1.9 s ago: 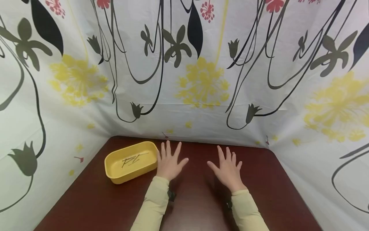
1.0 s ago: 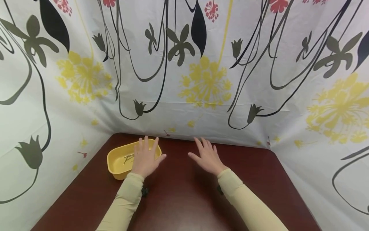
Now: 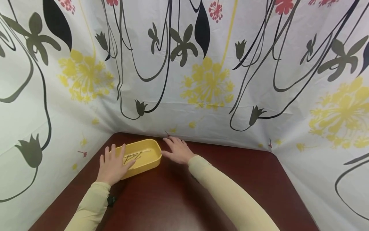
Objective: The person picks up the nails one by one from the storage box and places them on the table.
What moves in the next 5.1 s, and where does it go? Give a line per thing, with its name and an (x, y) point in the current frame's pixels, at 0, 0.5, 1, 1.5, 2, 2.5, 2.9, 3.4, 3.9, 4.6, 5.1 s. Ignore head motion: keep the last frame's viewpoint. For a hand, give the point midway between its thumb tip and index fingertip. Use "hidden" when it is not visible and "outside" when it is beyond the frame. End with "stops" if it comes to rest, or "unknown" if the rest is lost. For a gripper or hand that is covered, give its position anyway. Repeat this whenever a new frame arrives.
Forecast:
yellow plastic storage box: (135, 158) (135, 158) (135, 158) (139, 158) (147, 159) (160, 160) (172, 162) (183, 163) (193, 165) (200, 169) (200, 169)
left hand: (133, 153) (124, 159) (123, 160) unknown
right hand: (165, 145) (159, 147) (159, 151) (164, 151) unknown

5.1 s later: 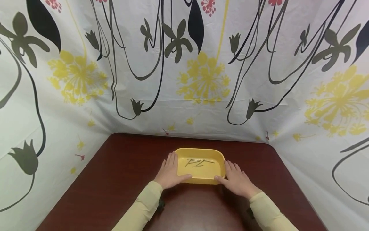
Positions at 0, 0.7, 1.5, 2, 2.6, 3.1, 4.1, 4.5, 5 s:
thin metal nail: (198, 166) (198, 166) (198, 166) (198, 166) (197, 166) (199, 164) (209, 160) (217, 159) (229, 160)
right hand: (223, 168) (211, 155) (201, 163) (201, 166) (202, 167) (204, 166) (216, 164) (225, 162) (237, 164)

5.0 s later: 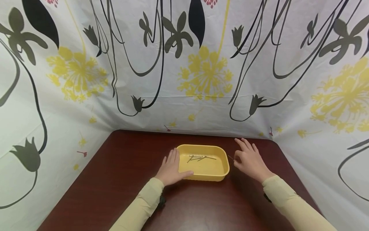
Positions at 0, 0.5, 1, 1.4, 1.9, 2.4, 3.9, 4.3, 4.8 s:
thin metal nail: (231, 158) (240, 166) (241, 175) stops
right hand: (239, 161) (246, 170) (248, 178) (248, 178) (247, 174) (246, 165) (212, 153) (209, 155) (211, 158)

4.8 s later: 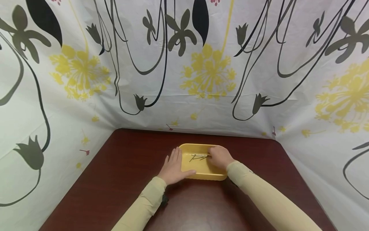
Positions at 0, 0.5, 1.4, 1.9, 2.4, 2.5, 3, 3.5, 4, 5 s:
thin metal nail: (210, 156) (210, 156) (210, 156) (211, 155) (215, 153) (216, 153) (227, 155) (239, 162) (246, 170) (247, 172)
right hand: (214, 158) (215, 158) (215, 158) (213, 154) (217, 153) (219, 153) (230, 154) (243, 161) (249, 170) (250, 172)

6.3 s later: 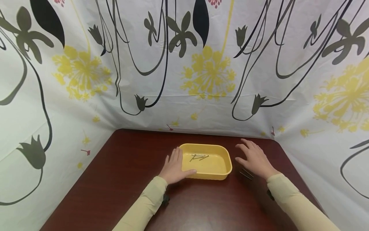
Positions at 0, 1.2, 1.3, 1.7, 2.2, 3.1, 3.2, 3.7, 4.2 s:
right hand: (239, 153) (212, 165) (211, 165) (207, 165) (206, 161) (210, 159) stops

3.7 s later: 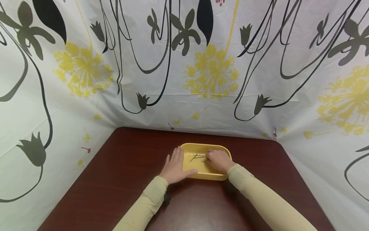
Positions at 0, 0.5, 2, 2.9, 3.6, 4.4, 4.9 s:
thin metal nail: (206, 160) (208, 159) (226, 158) (248, 165) (255, 171) hidden hidden
right hand: (210, 161) (211, 161) (232, 160) (254, 167) (261, 173) (242, 158) (231, 159)

